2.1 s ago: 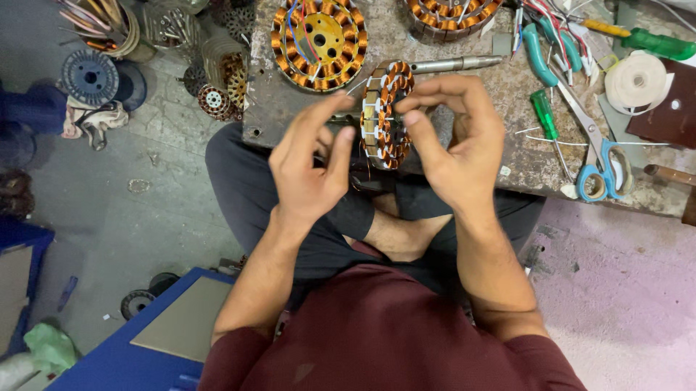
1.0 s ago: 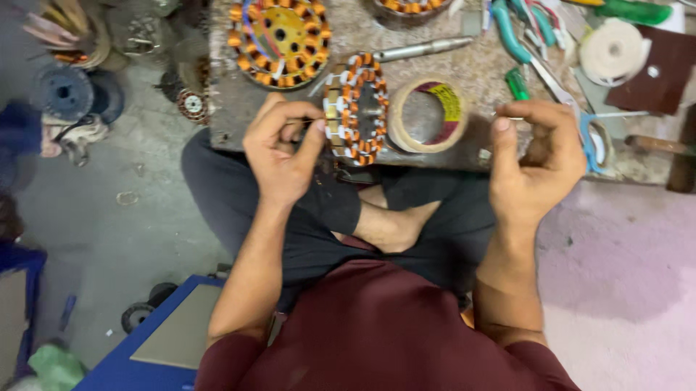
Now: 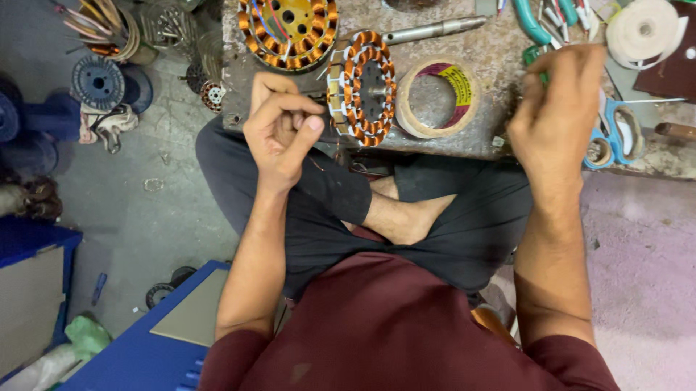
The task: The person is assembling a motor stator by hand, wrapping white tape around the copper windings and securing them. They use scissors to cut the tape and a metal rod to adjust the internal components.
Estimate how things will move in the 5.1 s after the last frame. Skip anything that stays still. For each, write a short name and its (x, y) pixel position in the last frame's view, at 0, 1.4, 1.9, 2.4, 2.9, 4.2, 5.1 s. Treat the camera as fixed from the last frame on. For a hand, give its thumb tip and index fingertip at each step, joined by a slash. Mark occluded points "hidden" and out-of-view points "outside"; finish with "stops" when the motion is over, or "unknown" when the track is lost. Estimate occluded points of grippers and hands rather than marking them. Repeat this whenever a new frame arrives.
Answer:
copper-wound stator with shaft and white slot liners: (362, 89) (360, 88) (360, 91) (359, 92) (354, 92) (330, 101) (340, 94)
left hand: (319, 120)/(314, 110) (334, 121)/(328, 110) (335, 123)/(328, 109) (336, 122)/(331, 109) (335, 121)/(328, 111) (341, 178)/(331, 173) (310, 117)/(308, 106)
right hand: (538, 84)/(538, 75) (379, 120)/(383, 111) (374, 119)/(371, 116) (370, 113)/(374, 103) (367, 114)/(369, 103) (359, 176)/(364, 156) (377, 113)/(384, 112)

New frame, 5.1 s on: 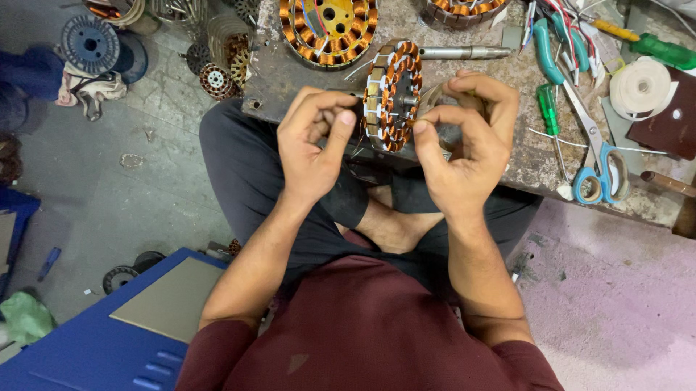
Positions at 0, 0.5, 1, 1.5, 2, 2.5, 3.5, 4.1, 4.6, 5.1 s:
left hand: (350, 112)/(350, 102) (361, 120)/(361, 112) (364, 120)/(364, 110) (364, 119)/(364, 111) (361, 117)/(358, 114) (303, 108)/(298, 112) (359, 121)/(355, 115) (359, 145)/(353, 131) (358, 115)/(350, 113) (350, 110)/(344, 104)
right hand: (420, 120)/(428, 122) (417, 123)/(422, 121) (417, 127)/(428, 104) (403, 128)/(406, 108) (408, 124)/(411, 115) (403, 118)/(409, 100) (382, 161)/(430, 95) (395, 155)/(450, 95) (401, 136)/(427, 96) (407, 127)/(406, 104)

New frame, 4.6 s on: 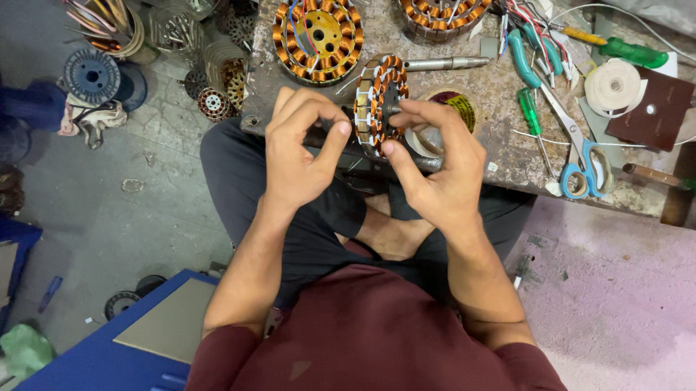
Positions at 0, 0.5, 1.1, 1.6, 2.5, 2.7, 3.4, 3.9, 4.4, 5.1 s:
copper-wound stator with shaft and white slot liners: (381, 105) (381, 108) (382, 109) (391, 117) (395, 110) (402, 116) (393, 108) (396, 106) (399, 106) (407, 101)
short white insulating sleeve: hidden hidden hidden hidden hidden (416, 146) (404, 132) stops
left hand: (346, 124)/(339, 122) (338, 119)/(332, 114) (352, 133)/(343, 106) (368, 134)/(384, 108) (375, 132)/(388, 118) (380, 138)/(383, 121) (379, 145)/(378, 122) (380, 145)/(380, 120) (385, 146)/(385, 122) (386, 150)/(387, 125)
right hand: (388, 140)/(407, 100) (394, 130)/(390, 109) (488, 152)/(496, 142) outside unknown

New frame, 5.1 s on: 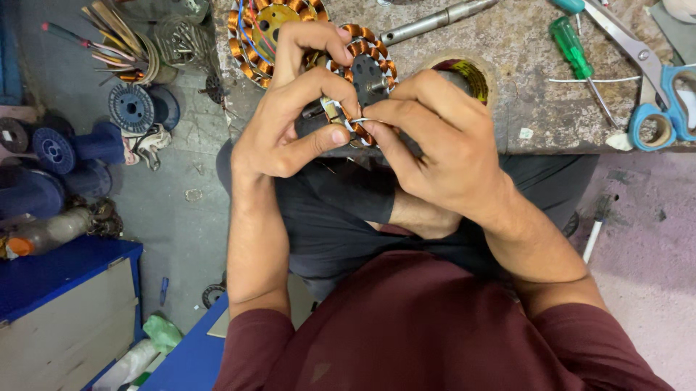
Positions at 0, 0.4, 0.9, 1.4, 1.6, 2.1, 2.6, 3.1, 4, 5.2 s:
copper-wound stator with shaft and white slot liners: (362, 84) (361, 84) (354, 81) (340, 81) (333, 76) (330, 76) (339, 81) stops
short white insulating sleeve: (360, 121) (365, 119) (324, 126) hidden hidden hidden (297, 125) (308, 116) stops
left hand: (350, 146)/(349, 115) (351, 145)/(351, 113) (329, 133)/(304, 111) (335, 143)/(312, 117) (325, 136)/(312, 128) (332, 137)/(317, 135) (308, 121)/(301, 120) (319, 118)/(312, 107) (319, 119)/(315, 112) (320, 119)/(315, 113)
right hand: (369, 124)/(373, 112) (378, 123)/(383, 109) (371, 115)/(370, 105) (350, 139)/(349, 126) (347, 132)/(347, 119) (348, 138)/(348, 117) (362, 102)/(366, 97) (370, 95)/(374, 97) (369, 99)/(373, 98) (358, 96)/(361, 89)

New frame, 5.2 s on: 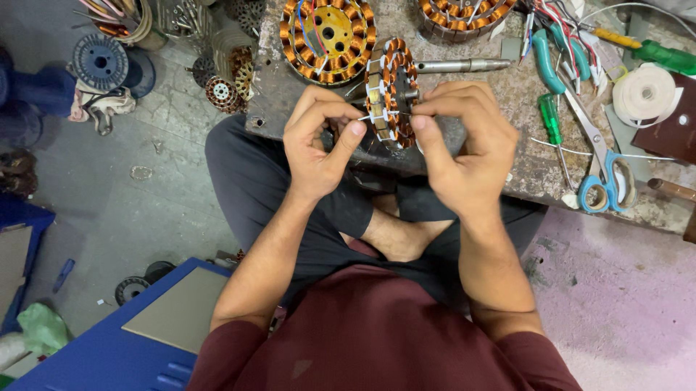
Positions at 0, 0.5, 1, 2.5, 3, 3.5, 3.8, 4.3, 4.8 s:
left hand: (361, 122)/(356, 116) (362, 123)/(357, 117) (340, 124)/(331, 125) (366, 157)/(359, 149) (369, 134)/(362, 128) (371, 134)/(366, 128) (369, 130)/(369, 125) (368, 129)/(367, 125) (362, 129)/(356, 110)
right hand: (415, 113)/(422, 107) (410, 121)/(413, 112) (403, 113)/(404, 104) outside unknown

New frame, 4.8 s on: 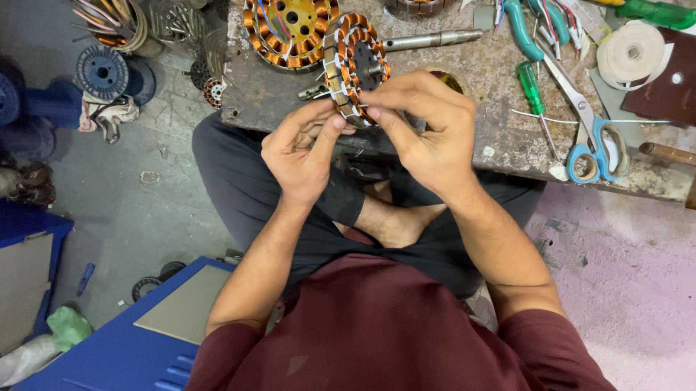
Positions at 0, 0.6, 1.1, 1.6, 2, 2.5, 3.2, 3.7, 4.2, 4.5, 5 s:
left hand: (338, 118)/(330, 100) (336, 127)/(309, 105) (366, 125)/(352, 96) (369, 151)/(367, 143) (362, 160)/(360, 149) (355, 150)/(350, 146) (352, 149)/(350, 144) (325, 123)/(318, 118) (335, 119)/(334, 111) stops
right hand: (374, 108)/(370, 90) (388, 124)/(412, 98) (381, 128)/(413, 80) (384, 155)/(388, 142) (373, 163)/(378, 144) (367, 160)/(371, 145) (367, 158)/(371, 147) (396, 109)/(403, 107) (391, 114)/(395, 109) (389, 113)/(392, 108) (381, 111)/(385, 105)

